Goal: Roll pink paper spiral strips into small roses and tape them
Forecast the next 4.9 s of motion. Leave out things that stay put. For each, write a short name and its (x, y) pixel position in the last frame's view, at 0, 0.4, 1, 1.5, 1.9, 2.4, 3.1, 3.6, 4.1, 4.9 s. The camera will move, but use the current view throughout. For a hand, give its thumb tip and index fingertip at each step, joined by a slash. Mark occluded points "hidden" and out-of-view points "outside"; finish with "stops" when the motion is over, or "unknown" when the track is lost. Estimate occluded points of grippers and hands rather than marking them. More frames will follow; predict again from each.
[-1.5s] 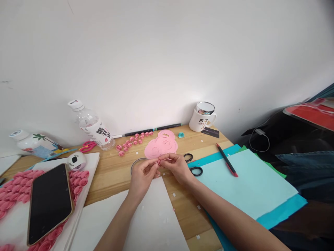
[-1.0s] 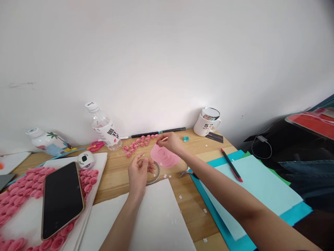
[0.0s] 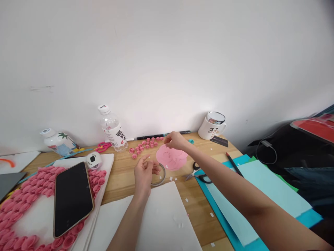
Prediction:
pink paper spiral strip: (170, 156) (168, 154) (167, 155) (168, 163) (166, 168) (168, 170) (169, 171) (167, 174) (169, 176) (168, 177)
black-handled scissors: (197, 174) (197, 174) (197, 174) (197, 174) (197, 174) (197, 174) (200, 173) (206, 176) (198, 181) (196, 181)
left hand: (154, 160)/(150, 154) (155, 165)/(153, 157) (155, 159)/(157, 162) (155, 154)/(165, 158) (165, 159)/(166, 158) (168, 160)/(168, 161) (168, 163)/(169, 165) (169, 164)/(170, 165) (170, 166)/(172, 170) (171, 167)/(170, 171)
right hand: (167, 146)/(165, 146) (170, 159)/(172, 152) (171, 155)/(174, 149) (173, 164)/(172, 159) (173, 161)/(171, 157) (176, 159)/(173, 161) (205, 172)/(196, 170) (200, 186)/(187, 171) (192, 188)/(181, 178) (190, 189)/(181, 184)

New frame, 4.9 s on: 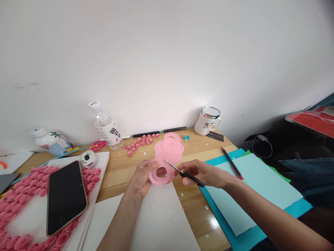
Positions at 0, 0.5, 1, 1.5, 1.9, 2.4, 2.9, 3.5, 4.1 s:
black-handled scissors: (186, 175) (186, 174) (193, 175) (202, 169) (207, 166) stops
left hand: (164, 163)/(163, 167) (165, 164)/(163, 168) (163, 163)/(164, 165) (167, 161)/(168, 162) (167, 158)/(170, 159) (165, 162)/(163, 158) (163, 160)/(162, 159) (165, 160)/(164, 163) (166, 160)/(165, 164)
right hand: (182, 183)/(174, 179) (183, 183)/(175, 180) (190, 185)/(183, 180) (213, 170)/(201, 169) (172, 161)/(168, 147) (167, 160)/(164, 162) (165, 163)/(164, 167) (168, 161)/(166, 161) (166, 164)/(165, 162)

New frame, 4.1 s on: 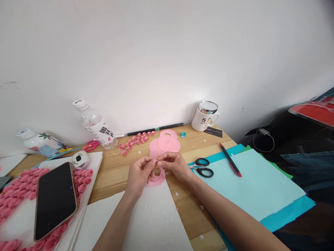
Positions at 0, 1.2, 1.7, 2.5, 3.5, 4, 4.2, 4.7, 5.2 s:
pink paper spiral strip: (156, 175) (155, 175) (155, 175) (156, 174) (158, 176) (160, 179) (161, 182) (162, 184) (163, 188)
left hand: (158, 160)/(157, 164) (157, 159)/(156, 164) (157, 159)/(156, 164) (157, 159)/(157, 165) (159, 160)/(159, 165) (161, 165)/(162, 174) (164, 168)/(163, 179) (167, 171)/(166, 183) (167, 174)/(166, 186)
right hand: (158, 164)/(158, 162) (159, 161)/(156, 160) (159, 162)/(157, 161) (160, 159)/(158, 153) (160, 162)/(161, 151) (160, 170)/(159, 158) (162, 176)/(160, 162) (162, 181)/(159, 163) (162, 187)/(158, 164)

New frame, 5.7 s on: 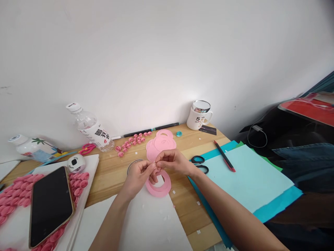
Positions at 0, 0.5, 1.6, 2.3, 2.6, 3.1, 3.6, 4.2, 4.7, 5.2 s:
pink paper spiral strip: (159, 185) (157, 176) (155, 173) (156, 165) (156, 167) (158, 176) (158, 175) stops
left hand: (157, 164)/(157, 175) (157, 162)/(159, 166) (156, 160)/(157, 164) (155, 160)/(154, 162) (155, 159)/(155, 165) (155, 159)/(158, 161) (154, 158)/(157, 161) (155, 159)/(158, 164) (154, 158)/(157, 158) (155, 159)/(157, 160)
right hand: (158, 165)/(158, 165) (157, 160)/(152, 160) (158, 157)/(160, 152) (161, 153)/(163, 153) (161, 154)/(163, 154) (160, 157)/(161, 156) (160, 156)/(159, 155) (160, 157)/(161, 156) (161, 155)/(159, 153) (161, 156)/(162, 154)

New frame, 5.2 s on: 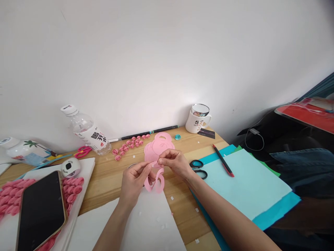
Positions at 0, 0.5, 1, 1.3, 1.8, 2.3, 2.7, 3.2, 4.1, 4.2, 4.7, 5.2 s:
pink paper spiral strip: (156, 179) (156, 177) (157, 178) (157, 178) (156, 179) (156, 178) (156, 176) (156, 176) (156, 175) (155, 176) (156, 173) (156, 170)
left hand: (153, 165)/(155, 165) (152, 164)/(155, 163) (154, 166)/(156, 164) (152, 165)/(155, 164) (152, 165)/(155, 168) (151, 165)/(154, 167) (152, 165)/(154, 169) (151, 164)/(153, 168) (152, 165)/(154, 169) (152, 165)/(155, 165) (153, 164)/(153, 160) (150, 163)/(151, 159)
right hand: (159, 161)/(161, 159) (160, 159)/(159, 155) (160, 162)/(161, 160) (160, 160)/(158, 157) (160, 160)/(162, 159) (162, 157)/(161, 153) (162, 157)/(163, 157) (163, 156)/(162, 152) (161, 158)/(162, 155) (162, 158)/(163, 156) (161, 158)/(162, 156) (162, 156)/(160, 153)

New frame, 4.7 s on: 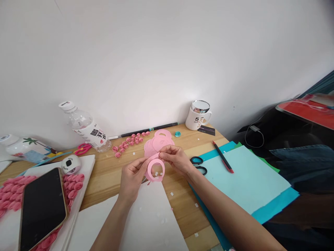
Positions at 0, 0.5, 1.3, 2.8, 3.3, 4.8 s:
left hand: (152, 161)/(153, 157) (150, 160)/(151, 156) (152, 162)/(154, 161) (152, 162)/(154, 171) (154, 161)/(156, 168) (151, 161)/(151, 169)
right hand: (161, 155)/(161, 153) (162, 153)/(160, 150) (164, 149)/(164, 146) (159, 157)/(160, 154) stops

